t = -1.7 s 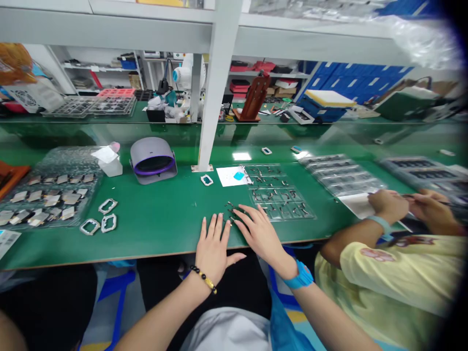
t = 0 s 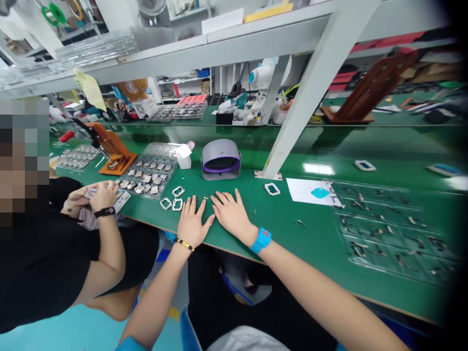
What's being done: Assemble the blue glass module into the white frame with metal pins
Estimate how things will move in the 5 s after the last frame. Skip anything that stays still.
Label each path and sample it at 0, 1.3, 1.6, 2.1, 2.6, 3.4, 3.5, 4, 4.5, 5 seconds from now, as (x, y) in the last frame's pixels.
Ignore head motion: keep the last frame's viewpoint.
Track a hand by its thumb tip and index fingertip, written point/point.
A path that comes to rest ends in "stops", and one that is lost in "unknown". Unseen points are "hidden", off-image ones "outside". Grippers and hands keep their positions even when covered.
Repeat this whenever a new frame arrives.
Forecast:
left hand: (213, 216)/(205, 200) (197, 202)/(198, 198) (194, 201)/(197, 200) (190, 199)/(190, 198) (191, 199)/(191, 199) (193, 208)/(198, 204) (192, 209)/(196, 203) (194, 208)/(197, 208) (196, 209)/(197, 204) (193, 209)/(193, 203)
right hand: (214, 207)/(211, 198) (215, 198)/(209, 195) (208, 194)/(207, 194) (209, 196)/(210, 198) (210, 195)/(209, 197) (207, 192)/(209, 195) (207, 193)/(208, 194) (204, 201)/(201, 198) (200, 204)/(196, 205) (202, 206)/(198, 207)

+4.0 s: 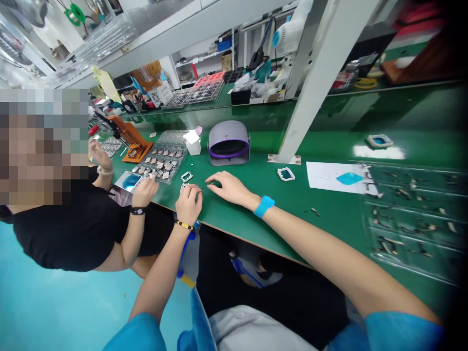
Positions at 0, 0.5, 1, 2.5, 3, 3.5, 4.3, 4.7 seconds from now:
white frame with blue glass: (379, 141) (379, 141) (379, 141) (379, 141) (451, 118) outside (370, 175) (317, 200)
left hand: (199, 192)/(202, 192) (200, 193)/(202, 188) (198, 193)/(199, 187) (242, 220)/(249, 218) unknown
right hand: (209, 186)/(206, 183) (205, 189)/(202, 189) (206, 190)/(204, 191) (377, 136)/(392, 131) (388, 123)/(407, 115) (454, 134)/(465, 132) (319, 184)/(327, 182) (278, 203)/(287, 184)

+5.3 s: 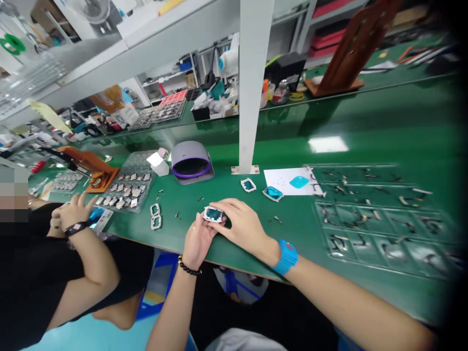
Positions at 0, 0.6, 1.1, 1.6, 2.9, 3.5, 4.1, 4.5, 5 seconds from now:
white frame with blue glass: (213, 214) (211, 218) (218, 212) (215, 218) (205, 218) (204, 224) (209, 229) stops
small black flex connector: (277, 218) (277, 218) (277, 218) (277, 218) hidden (230, 208) (219, 216) stops
left hand: (202, 212)/(214, 210) (201, 216)/(211, 212) (211, 220)/(209, 206) (212, 223)/(210, 210) (214, 222)/(208, 205) (207, 218)/(213, 218) (218, 215)/(222, 219) (217, 214)/(220, 218) (216, 215)/(218, 212)
right hand: (210, 221)/(210, 205) (208, 229)/(207, 213) (220, 200)/(219, 223) (217, 208)/(216, 228) (274, 224)/(280, 224) (232, 211)/(233, 211) (221, 216)/(221, 215) (222, 215)/(220, 216) (219, 218)/(215, 214)

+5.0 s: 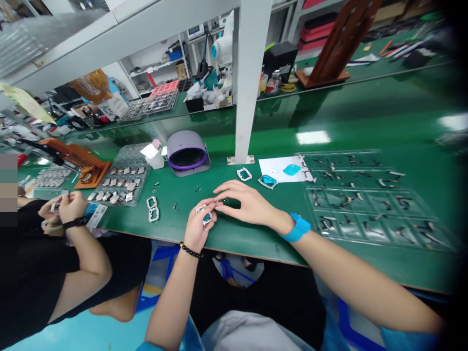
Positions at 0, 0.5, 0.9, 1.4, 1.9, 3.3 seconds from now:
white frame with blue glass: (207, 217) (208, 220) (224, 187) (235, 168) (239, 172) (242, 170)
small black flex connector: (216, 203) (218, 203) (243, 170) (254, 160) (257, 163) (272, 159)
left hand: (216, 203)/(217, 201) (215, 204)/(218, 201) (227, 174)/(232, 183) (248, 175)/(239, 163) (251, 179)/(243, 164) (249, 181)/(243, 162)
right hand: (218, 206)/(215, 203) (222, 202)/(217, 203) (244, 169)/(243, 169) (253, 163)/(252, 167) (251, 171)/(250, 172) (261, 169)/(256, 170)

